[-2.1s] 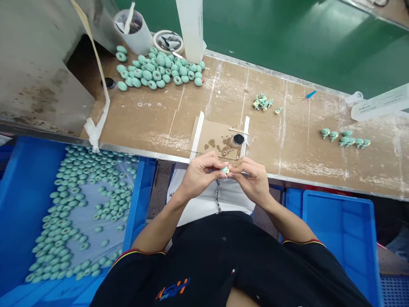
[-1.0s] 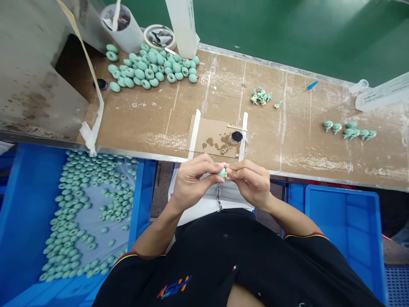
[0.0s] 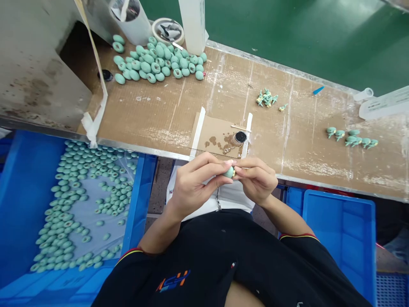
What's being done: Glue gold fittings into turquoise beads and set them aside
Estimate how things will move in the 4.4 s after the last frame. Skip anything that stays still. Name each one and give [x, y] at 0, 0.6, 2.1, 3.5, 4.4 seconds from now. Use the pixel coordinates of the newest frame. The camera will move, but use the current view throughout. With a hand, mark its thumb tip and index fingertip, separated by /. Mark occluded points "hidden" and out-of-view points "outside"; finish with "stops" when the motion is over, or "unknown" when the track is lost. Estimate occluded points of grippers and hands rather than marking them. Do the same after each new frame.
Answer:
turquoise bead with gold fitting: [229, 172] [225, 174] [338, 150] [343, 141] [343, 141]
turquoise bead: hidden hidden hidden [189, 115] [196, 142]
small gold fitting: hidden hidden hidden [270, 104] [264, 118]
right hand: [233, 175]/[229, 176] [229, 179]/[224, 177] [336, 148]/[340, 148] [269, 105]/[271, 109] [268, 115]/[264, 112]

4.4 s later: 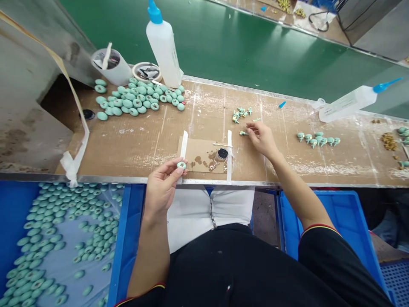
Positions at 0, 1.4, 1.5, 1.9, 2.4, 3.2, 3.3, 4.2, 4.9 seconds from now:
turquoise bead: [181, 165] [183, 180] [183, 180] [184, 181] [183, 182] [201, 186] [202, 186] [212, 186] [211, 186]
small gold fitting: [243, 133] [225, 152] [225, 152] [224, 153] [224, 154] [215, 178] [216, 179] [219, 184] [217, 185]
left hand: [186, 167]/[182, 160] [198, 179]/[194, 172] [198, 179]/[194, 172] [199, 180]/[195, 173] [200, 181]/[196, 173] [214, 186]/[211, 177] [217, 188]/[213, 177] [222, 189]/[219, 180] [221, 189]/[215, 183]
right hand: [245, 130]/[242, 128] [226, 152]/[222, 153] [225, 152]/[222, 153] [225, 153]/[223, 155] [225, 154]/[222, 156] [214, 180]/[212, 179] [215, 182]/[213, 180] [218, 184]/[219, 187] [215, 188]/[216, 188]

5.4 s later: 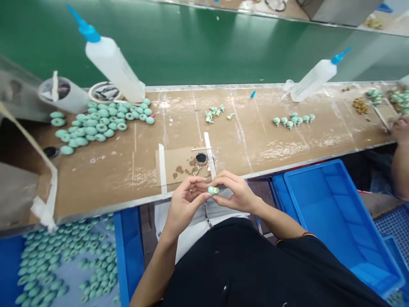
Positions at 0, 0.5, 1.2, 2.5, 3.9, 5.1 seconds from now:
turquoise bead: [212, 190] [282, 125] hidden [283, 127] stops
turquoise bead: hidden hidden [146, 111] [155, 180] [156, 181] [174, 180]
small gold fitting: [230, 116] [230, 116] [230, 116] [229, 118] [202, 159] [186, 176]
left hand: [211, 190]/[202, 181] [129, 161]/[127, 161] [151, 126]/[158, 122] [165, 181]/[165, 175] [169, 178]/[168, 173] [185, 181]/[187, 173]
right hand: [213, 191]/[210, 185] [278, 128]/[282, 127] [265, 130]/[266, 124] [228, 121]/[230, 122] [203, 158]/[205, 161] [188, 178]/[186, 178]

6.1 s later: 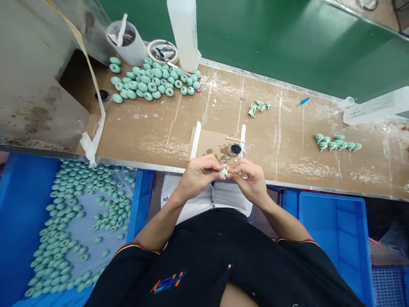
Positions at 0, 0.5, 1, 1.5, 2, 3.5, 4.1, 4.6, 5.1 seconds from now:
turquoise bead: [224, 171] [228, 172] [304, 141] [314, 139] stops
turquoise bead: hidden hidden hidden hidden [151, 100] [191, 147] [194, 155] stops
small gold fitting: hidden hidden hidden hidden hidden [246, 142] [238, 148] stops
left hand: [231, 177]/[225, 174] [235, 179]/[229, 167] [216, 159]/[213, 157] [146, 116]/[142, 111] [155, 104]/[154, 97] [197, 151]/[194, 142] [201, 157]/[197, 150] [205, 159]/[200, 151] [206, 160]/[200, 151]
right hand: [224, 172]/[228, 179] [226, 178]/[225, 171] [296, 143]/[297, 142] [306, 147]/[314, 140] [296, 141]/[296, 136] [246, 144]/[245, 144] [239, 149]/[234, 151] [237, 149]/[234, 152] [238, 147]/[236, 149]

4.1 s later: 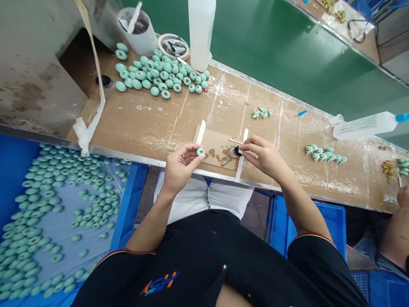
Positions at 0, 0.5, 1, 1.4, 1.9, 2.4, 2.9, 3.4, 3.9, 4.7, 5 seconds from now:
turquoise bead: [201, 153] [202, 154] [203, 155] [221, 162] [226, 164] [226, 166] [226, 174] [229, 176] [299, 147] stops
small gold fitting: [240, 151] [238, 152] [241, 150] [236, 161] [230, 165] [230, 167] [229, 174] [232, 178] hidden hidden hidden
turquoise bead: hidden hidden hidden hidden hidden hidden hidden hidden hidden [168, 94] [168, 106]
left hand: [206, 156]/[201, 148] [209, 158]/[203, 150] [210, 160]/[204, 150] [226, 168]/[223, 158] [232, 171]/[230, 162] [235, 175]/[229, 164] [237, 182]/[225, 178] [237, 183]/[229, 170] [182, 135]/[178, 133] [172, 99]/[173, 95] [170, 109]/[174, 107]
right hand: [241, 152]/[236, 153] [240, 152]/[236, 154] [242, 150]/[239, 151] [238, 162]/[235, 160] [230, 168]/[228, 166] [227, 169]/[227, 168] [225, 175]/[229, 180] [225, 182]/[222, 175] [295, 147]/[297, 145] [266, 126]/[264, 121] [252, 119]/[246, 118]

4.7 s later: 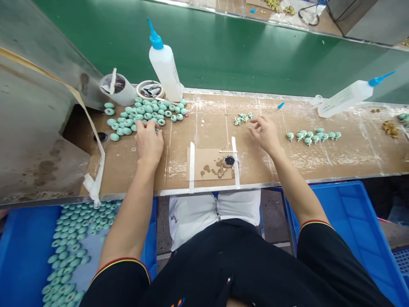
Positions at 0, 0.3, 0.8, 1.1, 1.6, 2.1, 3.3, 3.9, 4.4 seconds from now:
turquoise bead: [157, 130] [158, 140] [183, 166] [193, 169] [196, 171] [199, 172] [198, 172] [199, 173] [209, 173]
small gold fitting: hidden [237, 118] [241, 136] [243, 134] [240, 144] [232, 160] [231, 162] [233, 160] [219, 169]
left hand: [161, 133]/[160, 130] [161, 143]/[163, 140] [189, 165]/[182, 162] [198, 171]/[193, 165] [202, 174]/[200, 166] [203, 174]/[202, 167] [203, 175]/[202, 168] [206, 177]/[202, 169] [214, 177]/[209, 168]
right hand: [251, 129]/[248, 124] [237, 125]/[232, 126] [241, 137]/[238, 138] [242, 134]/[240, 135] [240, 146]/[239, 145] [234, 159]/[231, 161] [231, 161]/[228, 165] [234, 158]/[230, 161] [220, 169]/[217, 169]

